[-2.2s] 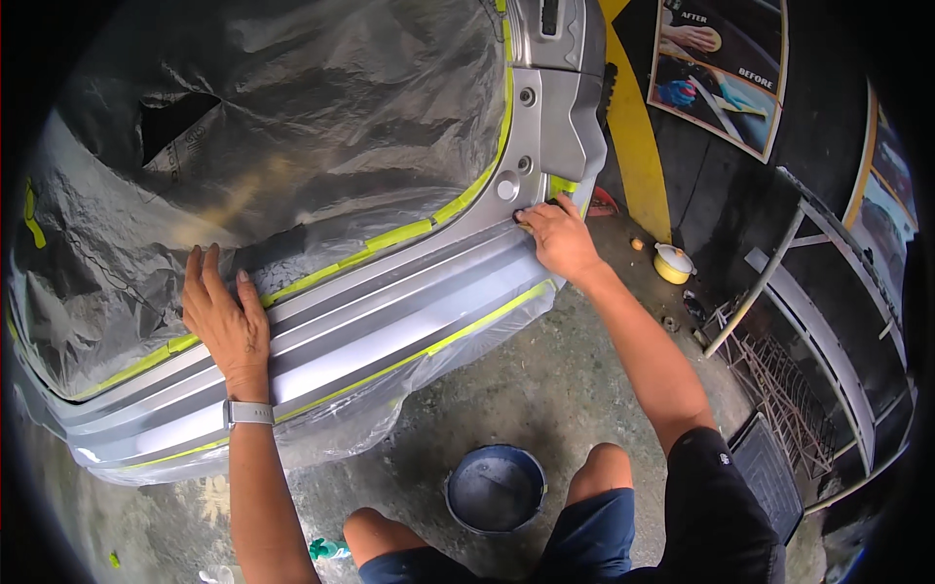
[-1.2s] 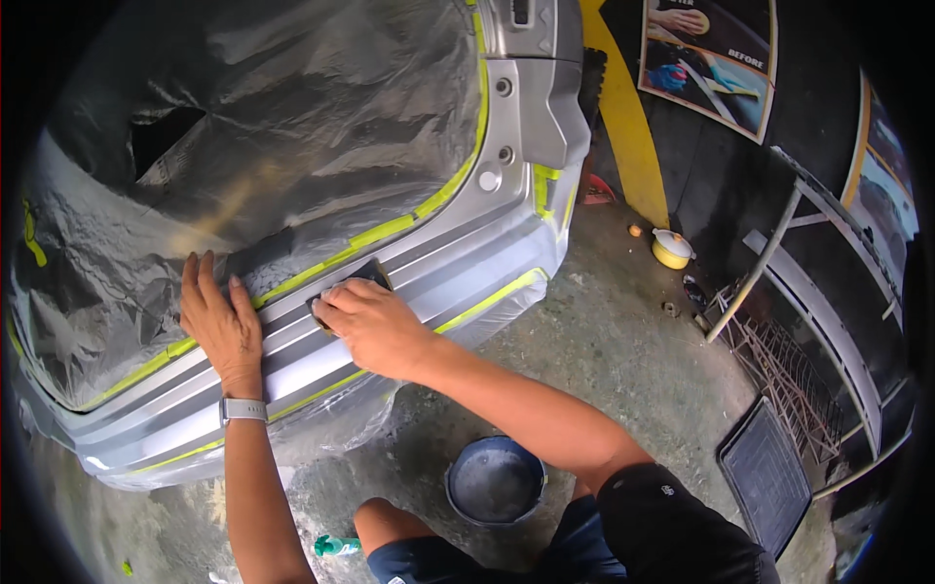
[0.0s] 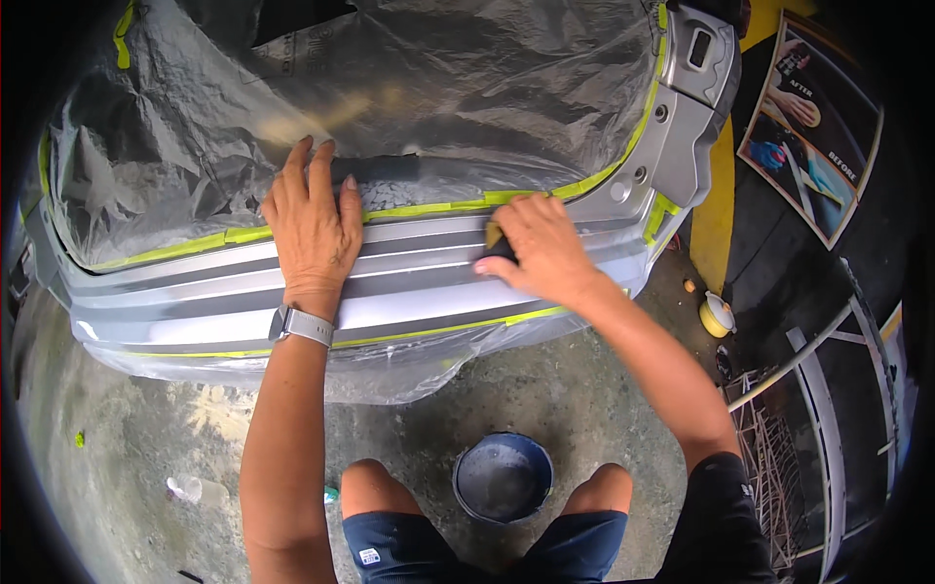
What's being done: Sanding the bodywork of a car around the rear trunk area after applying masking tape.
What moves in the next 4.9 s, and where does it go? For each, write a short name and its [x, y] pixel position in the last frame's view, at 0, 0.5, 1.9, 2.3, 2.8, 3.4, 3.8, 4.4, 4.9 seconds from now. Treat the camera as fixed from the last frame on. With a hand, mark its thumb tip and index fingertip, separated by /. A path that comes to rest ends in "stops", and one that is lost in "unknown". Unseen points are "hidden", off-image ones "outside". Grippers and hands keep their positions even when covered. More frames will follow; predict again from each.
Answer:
sanding block wrapped in black sandpaper: [500, 242] [504, 235] [560, 228] [521, 234] [635, 230] [557, 390] [515, 310] [546, 229] [612, 205]
left hand: [346, 177]/[328, 139] [341, 176]/[325, 136] [327, 182]/[311, 143] [341, 179]/[325, 139] [339, 175]/[321, 136] [553, 398]/[532, 353] [529, 293]/[532, 282] [557, 237]/[551, 213] [616, 220]/[613, 191]
right hand: [478, 263]/[498, 222] [485, 260]/[502, 215] [547, 256]/[564, 223] [516, 264]/[532, 220] [619, 240]/[642, 225] [543, 401]/[559, 392] [527, 451]/[549, 430] [503, 468]/[528, 445] [496, 469]/[526, 445]

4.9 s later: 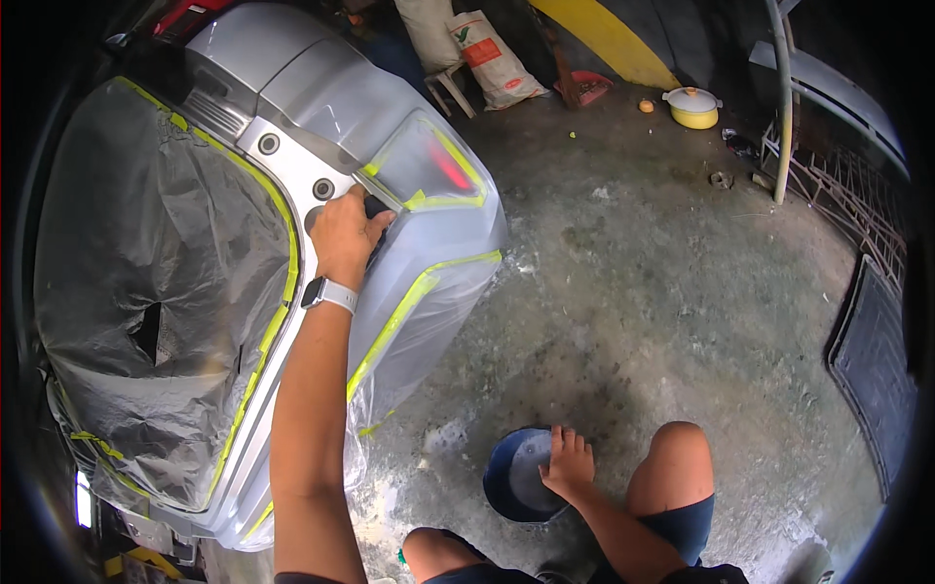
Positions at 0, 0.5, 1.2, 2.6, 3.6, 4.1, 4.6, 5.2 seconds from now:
sanding block wrapped in black sandpaper: [374, 213] [380, 212] [375, 202] [377, 226] [375, 229] [371, 224] [370, 237] [435, 443]
left hand: [391, 217]/[365, 202] [395, 217]/[367, 198] [390, 200]/[364, 190] [389, 214]/[368, 202] [387, 214]/[365, 206] [383, 210]/[358, 206] [381, 232]/[359, 224] [435, 434]/[430, 433]
right hand: [545, 463]/[561, 424] [545, 463]/[560, 425] [547, 462]/[561, 424] [546, 462]/[562, 424] [545, 462]/[559, 424] [543, 462]/[558, 424] [545, 461]/[561, 423] [473, 487]/[471, 431]

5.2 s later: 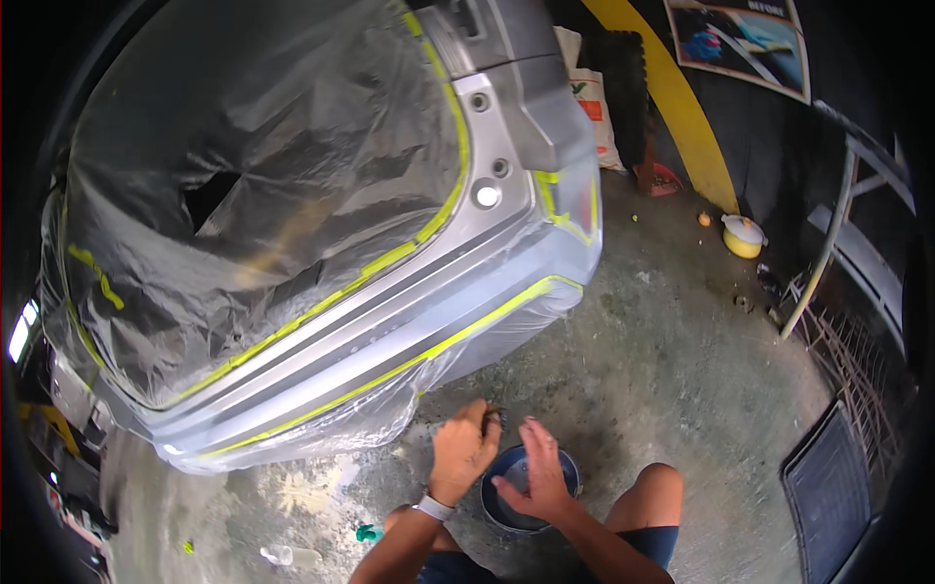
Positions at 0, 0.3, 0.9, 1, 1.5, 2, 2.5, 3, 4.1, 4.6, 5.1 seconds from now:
sanding block wrapped in black sandpaper: [489, 423] [464, 390] [429, 377] [450, 370] [500, 266] [541, 247] [491, 271] [479, 279] [497, 274] [487, 285] [437, 303]
left hand: [494, 415]/[486, 414] [459, 387]/[466, 369] [415, 372]/[423, 356] [428, 373]/[438, 351] [338, 334]/[327, 322] [338, 335]/[327, 337] stops
right hand: [499, 476]/[524, 423] [471, 419]/[445, 363] [421, 413]/[416, 344] [435, 401]/[440, 331] [513, 282]/[488, 260] [545, 264]/[531, 244] [489, 309]/[463, 284] [485, 314]/[457, 292] [505, 303]/[484, 281] [486, 313]/[462, 297] [440, 343]/[410, 323]

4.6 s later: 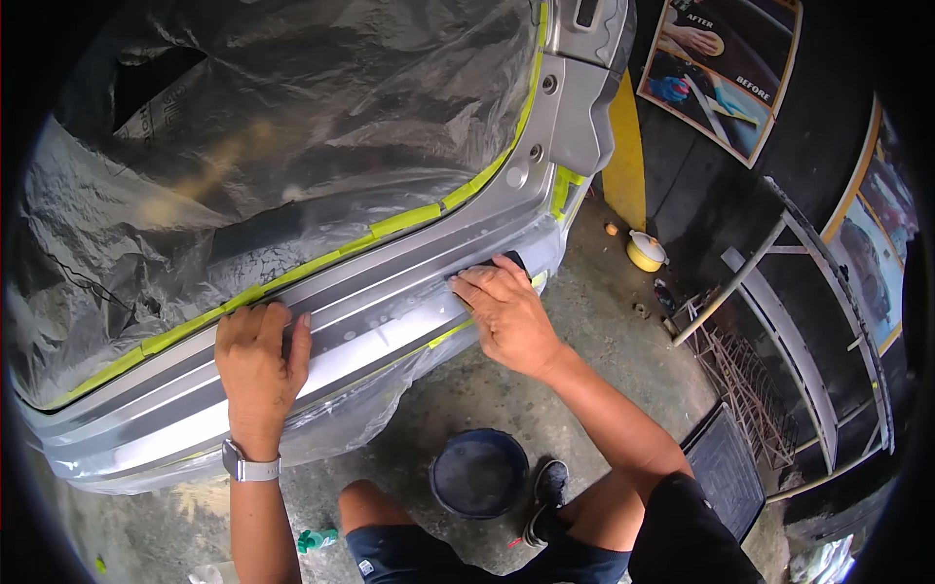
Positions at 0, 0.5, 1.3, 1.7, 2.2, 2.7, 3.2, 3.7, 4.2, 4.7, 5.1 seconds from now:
sanding block wrapped in black sandpaper: [497, 267] [440, 280] [465, 260] [423, 291] [453, 281] [471, 288] [528, 266] [548, 229] [545, 232] [560, 223] [533, 239]
right hand: [489, 297]/[465, 276] [437, 327]/[405, 301] [465, 302]/[443, 274] [398, 345]/[377, 308] [445, 337]/[420, 299] [453, 342]/[434, 303] [505, 305]/[496, 267] [550, 246]/[546, 221] [544, 245]/[541, 230] [550, 232]/[552, 215] [526, 257]/[524, 235]

